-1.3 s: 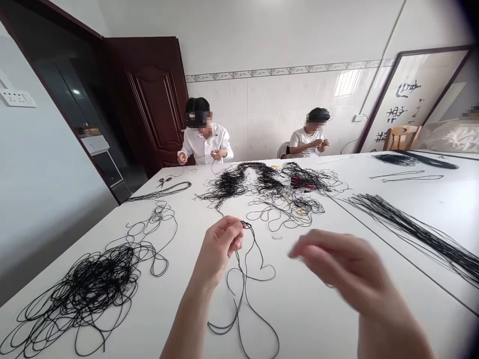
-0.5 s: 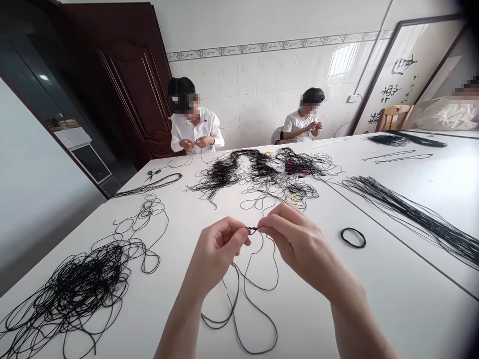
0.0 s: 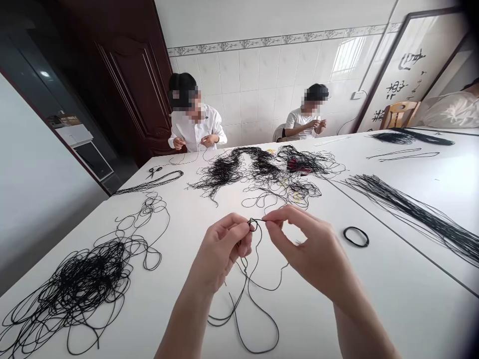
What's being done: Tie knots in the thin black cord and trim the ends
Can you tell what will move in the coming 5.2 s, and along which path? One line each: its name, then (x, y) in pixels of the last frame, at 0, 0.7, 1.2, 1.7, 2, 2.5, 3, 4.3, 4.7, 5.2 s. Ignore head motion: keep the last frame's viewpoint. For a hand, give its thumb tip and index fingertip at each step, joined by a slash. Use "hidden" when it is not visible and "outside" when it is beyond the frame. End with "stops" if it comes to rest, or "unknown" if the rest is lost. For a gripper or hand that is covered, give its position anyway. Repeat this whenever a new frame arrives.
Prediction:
thin black cord: (248, 263) (243, 256) (247, 257) (254, 265) (255, 262) (255, 258) (257, 260) (257, 263) stops
left hand: (249, 222)/(248, 234) (236, 210)/(240, 219) (246, 219)/(249, 228) (259, 233)/(259, 242) (256, 229)/(257, 238) (256, 222)/(260, 230) (257, 225)/(258, 232) (248, 232)/(254, 232) (248, 236)/(249, 241) (241, 232)/(246, 238)
right hand: (270, 225)/(267, 228) (252, 233)/(258, 241) (259, 216)/(258, 224) (271, 211)/(273, 221) (280, 211)/(278, 219) (267, 224)/(262, 227) (266, 226)/(264, 232) (259, 231)/(257, 235) (262, 231)/(258, 239) (250, 230)/(256, 239)

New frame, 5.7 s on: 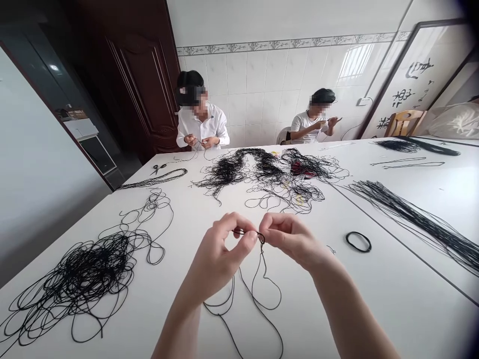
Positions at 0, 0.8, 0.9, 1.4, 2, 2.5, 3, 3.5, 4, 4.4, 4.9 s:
thin black cord: (260, 263) (272, 274) (273, 273) (272, 251) (271, 248) (270, 246) (265, 250) (265, 249) (261, 249) (242, 248) (220, 244)
left hand: (251, 231)/(254, 242) (246, 241)/(241, 249) (240, 238)/(235, 244) (250, 220)/(251, 226) (261, 223)/(257, 228) (258, 227)/(263, 228) (260, 227)/(265, 226) (248, 215)/(253, 222) (255, 214)/(254, 219) (231, 210)/(233, 209) (186, 204)/(185, 206)
right hand: (260, 234)/(265, 240) (273, 234)/(288, 245) (278, 229)/(292, 243) (273, 214)/(273, 231) (275, 207)/(275, 217) (272, 221)/(271, 233) (273, 226)/(273, 233) (285, 219)/(287, 221) (269, 221)/(266, 216) (312, 202)/(311, 215) (336, 220)/(335, 213)

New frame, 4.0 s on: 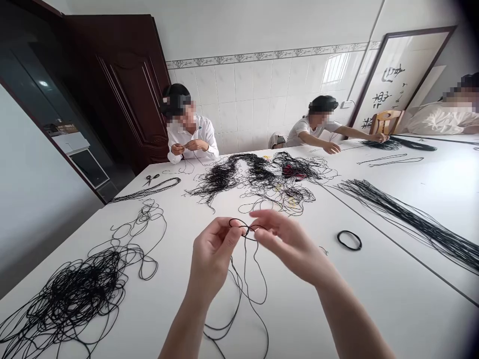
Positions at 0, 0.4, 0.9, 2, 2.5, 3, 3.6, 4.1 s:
thin black cord: (247, 257) (229, 257) (209, 254) (255, 262) (233, 222) (224, 325) outside (278, 336)
left hand: (239, 223)/(239, 228) (218, 219)/(220, 218) (174, 217)/(173, 219) (239, 236)/(238, 239) (184, 214)/(185, 218) (196, 236)/(198, 238) (255, 312)/(264, 304) (247, 292)/(254, 307)
right hand: (253, 228)/(252, 223) (290, 208)/(291, 221) (320, 222)/(320, 215) (249, 237)/(253, 249) unknown

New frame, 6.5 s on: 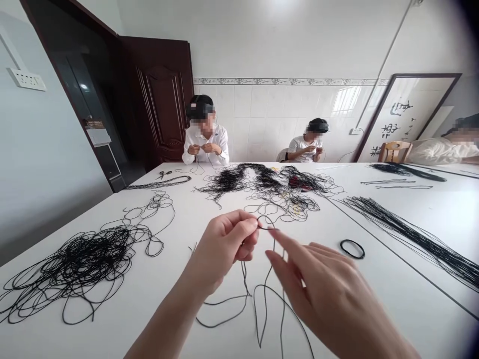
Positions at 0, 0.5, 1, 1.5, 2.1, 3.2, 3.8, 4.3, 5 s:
thin black cord: (266, 264) (254, 260) (267, 243) (282, 263) (283, 265) (291, 269) (290, 266) (281, 262) (264, 259)
left hand: (256, 221)/(254, 239) (249, 215)/(251, 226) (240, 201)/(245, 209) (277, 230)/(274, 233) (275, 231)/(270, 239) (273, 233)/(270, 243) (259, 218)/(258, 225) (267, 219)/(269, 228) (256, 213)/(256, 224)
right hand: (272, 261)/(267, 242) (262, 225)/(257, 228) (289, 218)/(286, 216) (293, 222)/(286, 227) (288, 221)/(280, 228) (275, 222)/(274, 229) (268, 222)/(269, 233) (268, 222)/(274, 218) (274, 221)/(274, 235)

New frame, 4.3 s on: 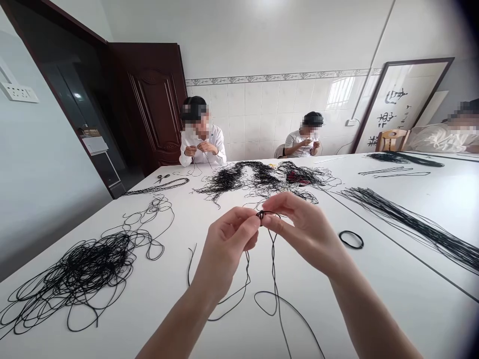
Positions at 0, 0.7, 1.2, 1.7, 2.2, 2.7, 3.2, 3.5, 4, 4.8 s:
thin black cord: (272, 255) (256, 253) (229, 246) (230, 248) (254, 250) (255, 250) (242, 255) (243, 259) (243, 258) (256, 270)
left hand: (258, 214)/(259, 223) (246, 209)/(247, 220) (221, 194)/(222, 203) (217, 191)/(217, 198) (247, 209)/(247, 220) (246, 208)/(247, 220) (243, 205)/(241, 214) (249, 207)/(249, 216) (247, 207)/(246, 216) (267, 231)/(267, 238)
right hand: (259, 217)/(266, 213) (264, 216)/(265, 229) (366, 166)/(387, 194) (380, 288)/(342, 278) (265, 215)/(264, 225) (275, 204)/(275, 205) (268, 219)/(258, 215) (255, 225)/(253, 228) (267, 208)/(267, 204) (278, 207)/(277, 217)

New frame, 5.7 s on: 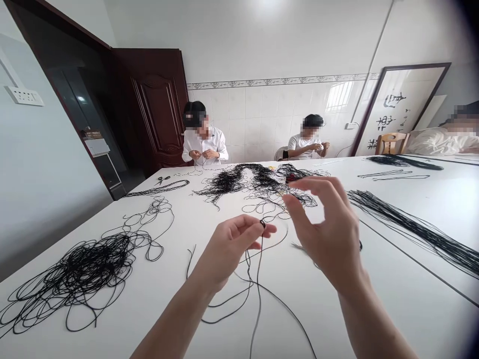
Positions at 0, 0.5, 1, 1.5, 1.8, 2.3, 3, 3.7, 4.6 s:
thin black cord: (257, 267) (247, 264) (244, 268) (246, 273) (246, 272) (253, 262) (256, 267) (253, 262) (249, 264)
left hand: (265, 220)/(269, 232) (248, 209)/(254, 221) (254, 216)/(252, 227) (259, 217)/(260, 221) (260, 221)/(260, 234) (249, 213)/(254, 217) (261, 229)/(256, 243) (252, 221)/(244, 234) (256, 225)/(251, 238)
right hand: (287, 196)/(289, 193) (254, 232)/(265, 247) (261, 220)/(262, 226) (267, 218)/(267, 226) (274, 213)/(275, 222) (256, 223)/(250, 219) (271, 231)/(269, 241) (262, 241)/(261, 244) (273, 231)/(270, 212)

